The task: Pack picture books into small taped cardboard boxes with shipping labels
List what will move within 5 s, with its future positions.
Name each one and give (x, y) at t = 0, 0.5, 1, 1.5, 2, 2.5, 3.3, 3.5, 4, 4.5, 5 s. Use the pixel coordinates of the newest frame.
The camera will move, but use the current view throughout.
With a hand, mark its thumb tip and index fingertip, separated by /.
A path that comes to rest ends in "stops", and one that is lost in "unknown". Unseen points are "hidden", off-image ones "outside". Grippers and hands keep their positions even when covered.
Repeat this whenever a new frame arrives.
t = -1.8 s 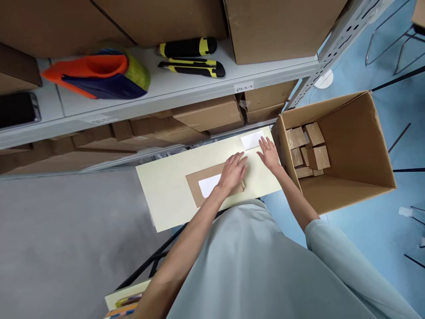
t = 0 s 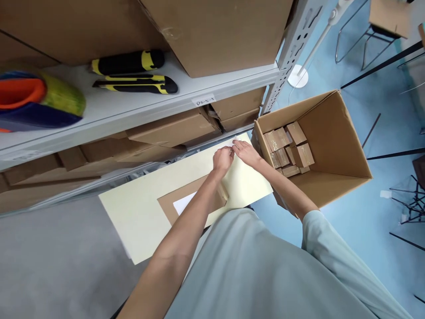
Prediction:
white shipping label: (230, 147) (218, 149) (214, 154) (213, 153) (210, 155) (212, 157) (176, 165) (177, 189) (166, 249) (141, 285) (113, 284)
left hand: (232, 153)/(234, 152) (216, 157)/(215, 158) (207, 162)/(206, 164) (206, 161)/(204, 166) (203, 164)/(197, 170) (206, 165)/(197, 171) (175, 177)/(172, 182) (158, 208)/(163, 210) (125, 275)/(143, 260) (80, 314)/(106, 294) outside/(94, 306)
right hand: (236, 150)/(232, 149) (229, 157)/(227, 155) (226, 159)/(227, 157) (226, 159)/(228, 157) (226, 160)/(228, 158) (227, 161)/(229, 157) (227, 161)/(229, 157) (225, 162)/(228, 157) (145, 259)/(171, 238) (104, 313)/(156, 278) (107, 286)/(136, 261)

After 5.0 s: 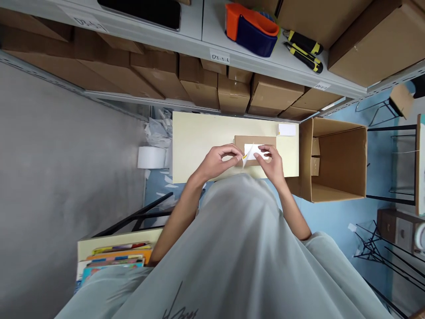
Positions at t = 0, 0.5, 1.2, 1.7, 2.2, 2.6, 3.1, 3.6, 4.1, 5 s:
white shipping label: (248, 156) (248, 163) (248, 149) (236, 154) (223, 150) (229, 149) (258, 147) (277, 147) (283, 152) (272, 155)
label backing paper: hidden hidden (221, 144) (138, 130) (112, 114) hidden hidden hidden hidden hidden
left hand: (243, 157)/(242, 161) (245, 162)/(246, 164) (203, 146)/(203, 148) (124, 133)/(126, 134) (104, 113)/(100, 105) (194, 147)/(198, 146) (240, 153)/(240, 155) (271, 154)/(272, 155) (274, 155)/(274, 157) (272, 160)/(265, 161)
right hand: (254, 152)/(257, 152) (247, 160)/(248, 164) (262, 154)/(263, 158) (242, 155)/(243, 158) (233, 151)/(235, 155) (238, 148)/(240, 151) (269, 146)/(268, 153) (286, 146)/(283, 153) (294, 149)/(285, 153) (280, 153)/(280, 156)

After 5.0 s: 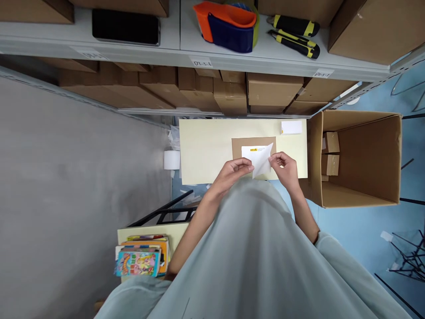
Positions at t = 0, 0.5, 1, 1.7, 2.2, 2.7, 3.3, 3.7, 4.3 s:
white shipping label: (261, 159) (240, 164) (253, 159) (254, 153) stops
left hand: (255, 167)/(251, 168) (245, 163)/(244, 164) (251, 162)/(247, 167) (255, 157)/(254, 163) (256, 156)/(253, 162) (253, 157)/(252, 162) (252, 157)/(252, 156) (255, 170)/(257, 157) (252, 159)/(254, 147)
right hand: (268, 158)/(271, 161) (246, 178)/(245, 182) (264, 155)/(265, 156) (256, 145)/(256, 147) (256, 144)/(256, 148) (256, 145)/(255, 147) (259, 151)/(257, 146) (260, 167)/(259, 155) (254, 157)/(256, 145)

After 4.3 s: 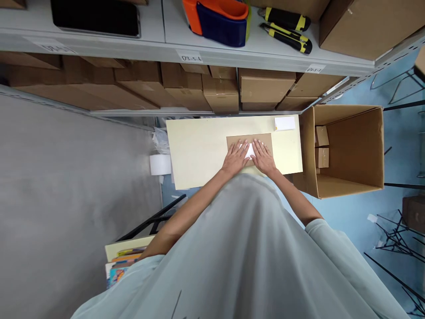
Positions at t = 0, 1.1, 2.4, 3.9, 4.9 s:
small flat cardboard box: (250, 149) (250, 149) (248, 150) (244, 132) (241, 130)
white shipping label: (250, 151) (250, 151) (249, 151) hidden (240, 127)
right hand: (251, 155)/(252, 143) (253, 156)/(254, 143) (269, 159)/(273, 148) (265, 128)/(262, 125) (261, 144)/(259, 142)

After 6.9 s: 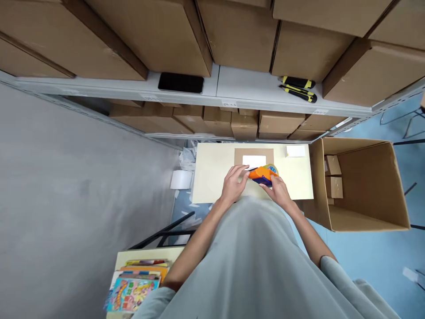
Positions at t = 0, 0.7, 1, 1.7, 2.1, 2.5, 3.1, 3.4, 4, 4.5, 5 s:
small flat cardboard box: (254, 160) (254, 160) (254, 160) (254, 160) (254, 160) (254, 160) (254, 160) (249, 158) (257, 164) (260, 167) (252, 166)
white shipping label: (254, 161) (254, 161) (254, 161) (254, 161) (254, 161) (254, 161) (254, 161) (246, 160) (253, 162) (256, 164) (250, 167)
orange and blue tape dispenser: (263, 175) (272, 179) (278, 185) (291, 178) (287, 174) (285, 172) (284, 172) (284, 173) (279, 189) (304, 178) (281, 173)
left hand: (248, 172)/(250, 167) (261, 174)/(261, 175) (268, 180)/(268, 182) (257, 184)/(256, 185) (253, 178)/(252, 178) (251, 176)/(246, 175) (264, 171)/(260, 167) (271, 148)/(261, 141) (279, 170)/(279, 162) (280, 179)/(282, 171) (258, 163)/(243, 157)
right hand: (259, 184)/(265, 181) (268, 189)/(274, 187) (275, 194)/(280, 193) (290, 186)/(294, 182) (285, 180)/(288, 176) (283, 178)/(286, 174) (282, 178)/(285, 174) (282, 178)/(285, 174) (285, 193)/(281, 191) (309, 181)/(304, 180) (285, 178)/(283, 174)

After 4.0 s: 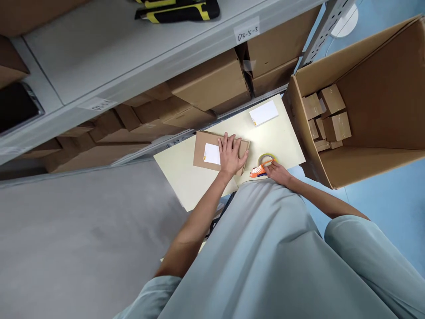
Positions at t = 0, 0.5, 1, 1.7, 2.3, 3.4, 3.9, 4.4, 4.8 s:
small flat cardboard box: (221, 153) (226, 156) (219, 157) (225, 155) (232, 156) (218, 170) (214, 167) (219, 167) (224, 167)
white shipping label: (214, 154) (219, 155) (217, 159) (225, 152) (230, 152) (216, 171) (202, 165) (209, 166) (213, 165)
orange and blue tape dispenser: (264, 167) (289, 142) (259, 147) (255, 166) (287, 159) (259, 162) (255, 169) (282, 159) (260, 144)
left hand: (248, 152)/(243, 141) (253, 162)/(252, 151) (216, 156)/(198, 154) (242, 160)/(222, 142) (247, 163)/(231, 145) (234, 167)/(222, 151) (223, 159)/(221, 152) (232, 160)/(226, 151) (237, 164)/(236, 156)
right hand: (269, 170)/(265, 168) (293, 147)/(288, 145) (263, 153)/(261, 148) (262, 170)/(258, 166) (290, 165)/(289, 163) (260, 169)/(261, 162) (263, 172)/(259, 169) (284, 165)/(284, 162) (265, 151)/(264, 144)

